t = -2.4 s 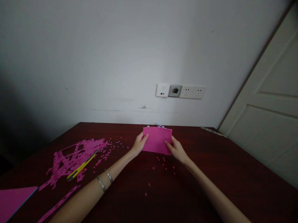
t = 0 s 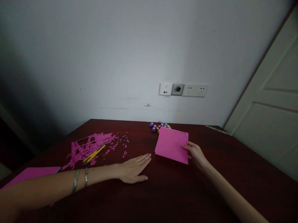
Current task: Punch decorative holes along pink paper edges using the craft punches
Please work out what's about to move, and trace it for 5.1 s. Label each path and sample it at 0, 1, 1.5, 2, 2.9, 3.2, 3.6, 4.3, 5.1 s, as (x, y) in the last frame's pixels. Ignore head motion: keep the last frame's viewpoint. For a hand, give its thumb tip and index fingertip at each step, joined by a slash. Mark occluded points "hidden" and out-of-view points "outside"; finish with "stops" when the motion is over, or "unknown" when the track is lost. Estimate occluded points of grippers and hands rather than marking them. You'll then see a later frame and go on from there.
stack of pink paper sheets: (172, 146) (161, 157) (161, 159) (161, 159) (161, 159) (161, 156) (161, 154) (160, 151) (157, 152)
yellow utility knife: (95, 154) (93, 155) (92, 156) (95, 154) (167, 148) (176, 149) (178, 152) (174, 150) (174, 149)
left hand: (146, 179)/(152, 159) (136, 149)/(142, 141) (99, 151)/(97, 151) (96, 156)/(92, 156) (170, 151)/(171, 154) (155, 149)/(153, 147) (153, 152)/(151, 144) (151, 152)/(148, 142) (149, 145)/(151, 138)
right hand: (181, 146)/(181, 145) (171, 156)/(170, 155) (170, 151)/(169, 143) (167, 154)/(163, 148) (167, 147)/(162, 151) (175, 144)/(170, 151) (178, 148)/(173, 154) (175, 147)/(171, 154) (174, 148)/(170, 152)

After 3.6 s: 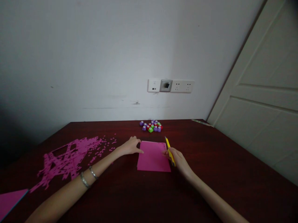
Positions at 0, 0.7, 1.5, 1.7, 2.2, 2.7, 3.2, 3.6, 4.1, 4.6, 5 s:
pink sheet with punched edges: hidden hidden (152, 153) (152, 153) (146, 154) (150, 189) (151, 187) (150, 196) (155, 197) (156, 198) (157, 201)
yellow utility knife: (170, 151) (165, 148) (166, 149) (167, 148) (184, 135) (164, 159) (167, 164) (175, 166) (188, 176) (183, 178) (181, 183)
left hand: (145, 154)/(142, 145) (142, 154)/(139, 143) (141, 146)/(142, 138) (141, 146)/(141, 143) (137, 139)/(139, 138) (150, 161)/(145, 161) (157, 198)/(160, 177) (153, 222)/(159, 190) (158, 217)/(166, 198) (159, 210)/(165, 182) (162, 213)/(165, 181)
right hand: (170, 147)/(166, 154) (166, 146)/(163, 153) (166, 147)/(162, 152) (168, 145)/(164, 151) (180, 136)/(178, 137) (158, 164)/(165, 170) (162, 168)/(165, 170) (177, 168)/(177, 176) (186, 178)/(185, 180) (184, 178)/(180, 172) (182, 185)/(176, 179)

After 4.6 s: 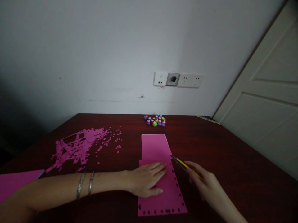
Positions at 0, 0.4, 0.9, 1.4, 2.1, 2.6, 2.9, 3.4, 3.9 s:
yellow utility knife: (187, 168) (185, 173) (184, 173) (182, 171) (179, 170) (177, 171) (177, 171) (176, 170) (176, 172)
left hand: (163, 195)/(168, 171) (165, 198)/(168, 171) (166, 200)/(169, 168) (165, 202)/(169, 169) (165, 203)/(169, 169) stops
right hand: (188, 169)/(183, 164) (186, 175)/(179, 169) (182, 175)/(174, 167) (182, 175)/(174, 166) (182, 176)/(174, 166) (182, 181)/(173, 169) (182, 179)/(173, 168) (181, 180)/(173, 171) (183, 185)/(174, 177)

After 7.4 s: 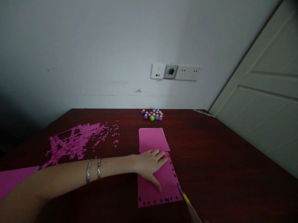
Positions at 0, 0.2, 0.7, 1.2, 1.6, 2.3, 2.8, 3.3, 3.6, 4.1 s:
pink sheet with punched edges: (157, 177) (158, 177) (157, 180) (162, 183) (157, 184) (156, 177) stops
left hand: (163, 192)/(169, 157) (163, 192)/(169, 158) (167, 190)/(167, 158) (154, 193)/(154, 166) (153, 193)/(150, 168) (159, 180)/(164, 158) (158, 182)/(164, 156) (158, 182)/(165, 155) stops

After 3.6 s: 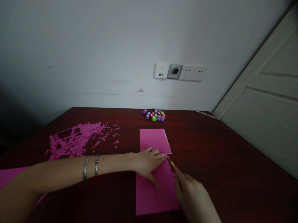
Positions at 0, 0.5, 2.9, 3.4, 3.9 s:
yellow utility knife: (175, 168) (174, 170) hidden hidden (188, 184)
left hand: (161, 188)/(168, 159) (162, 190)/(167, 160) (162, 191)/(168, 158) (158, 187)/(156, 157) (155, 197)/(170, 180)
right hand: (179, 179)/(173, 167) (182, 186)/(173, 172) unknown

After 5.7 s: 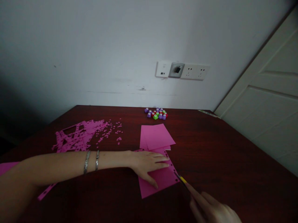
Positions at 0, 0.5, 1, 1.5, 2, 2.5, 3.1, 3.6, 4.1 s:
pink sheet with punched edges: (156, 170) (156, 170) (158, 181) (160, 185) stops
yellow utility knife: hidden hidden (188, 176) (182, 166) (180, 169) (178, 169) (178, 169) (177, 169) (178, 172)
left hand: (158, 187)/(171, 165) (158, 188)/(171, 165) (163, 182)/(171, 168) (166, 180)/(168, 167) (167, 182)/(170, 161) (169, 187)/(168, 160) (169, 187)/(167, 160) (168, 186)/(170, 157) (169, 187)/(169, 157)

